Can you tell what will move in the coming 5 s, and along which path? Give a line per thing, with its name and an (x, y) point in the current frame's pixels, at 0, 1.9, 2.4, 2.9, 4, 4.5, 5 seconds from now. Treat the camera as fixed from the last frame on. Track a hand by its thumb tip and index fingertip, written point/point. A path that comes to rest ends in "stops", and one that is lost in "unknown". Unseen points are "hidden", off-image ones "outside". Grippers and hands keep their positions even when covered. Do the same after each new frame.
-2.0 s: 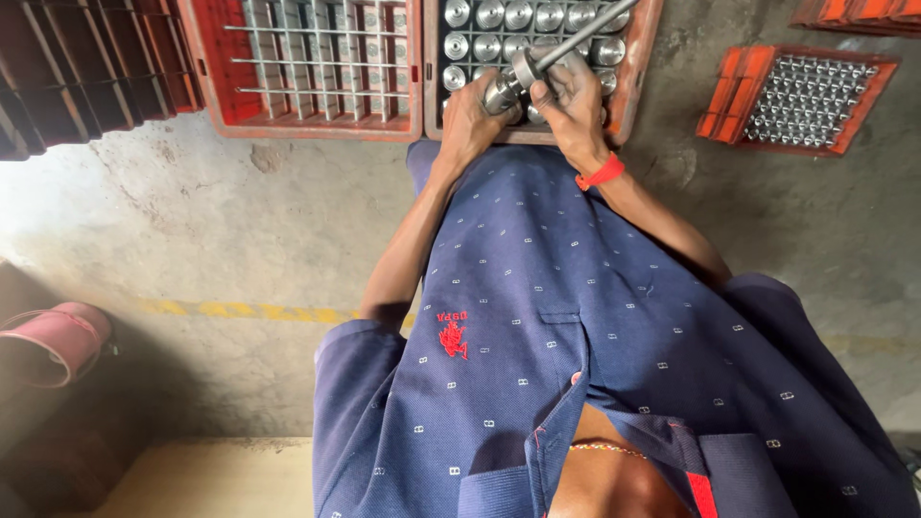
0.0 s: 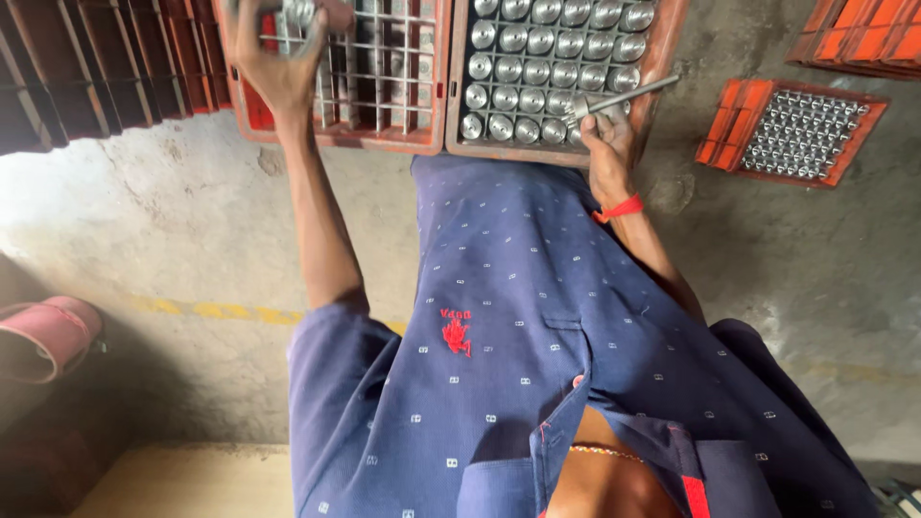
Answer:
metal spline gauge with long rod handle: (604, 104) (613, 85) (594, 90) (536, 79) (621, 94) (600, 82) (530, 64)
shiny cylindrical metal part: hidden hidden (250, 22) (500, 107) hidden hidden hidden
right hand: (579, 117)/(587, 97) (590, 95)/(597, 76) (568, 107)/(576, 84) (528, 104)/(534, 66) (597, 106)/(603, 90) (580, 100)/(585, 87) (530, 82)/(540, 72)

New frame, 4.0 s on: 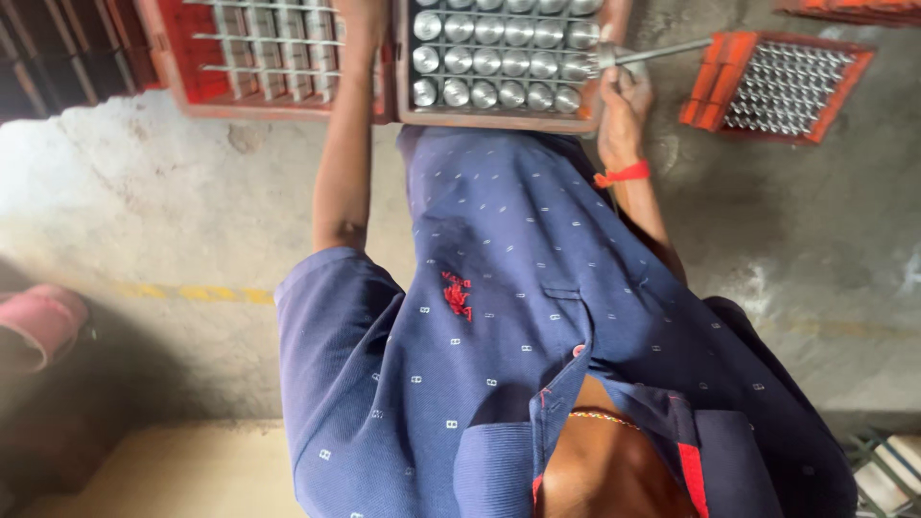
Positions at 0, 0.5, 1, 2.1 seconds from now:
metal spline gauge with long rod handle: (630, 56) (610, 44) (540, 26) (561, 42)
shiny cylindrical metal part: hidden hidden (420, 28) (517, 63)
right hand: (607, 69)/(612, 52) (589, 63)/(595, 50) (540, 46)/(550, 35) (557, 60)/(563, 41)

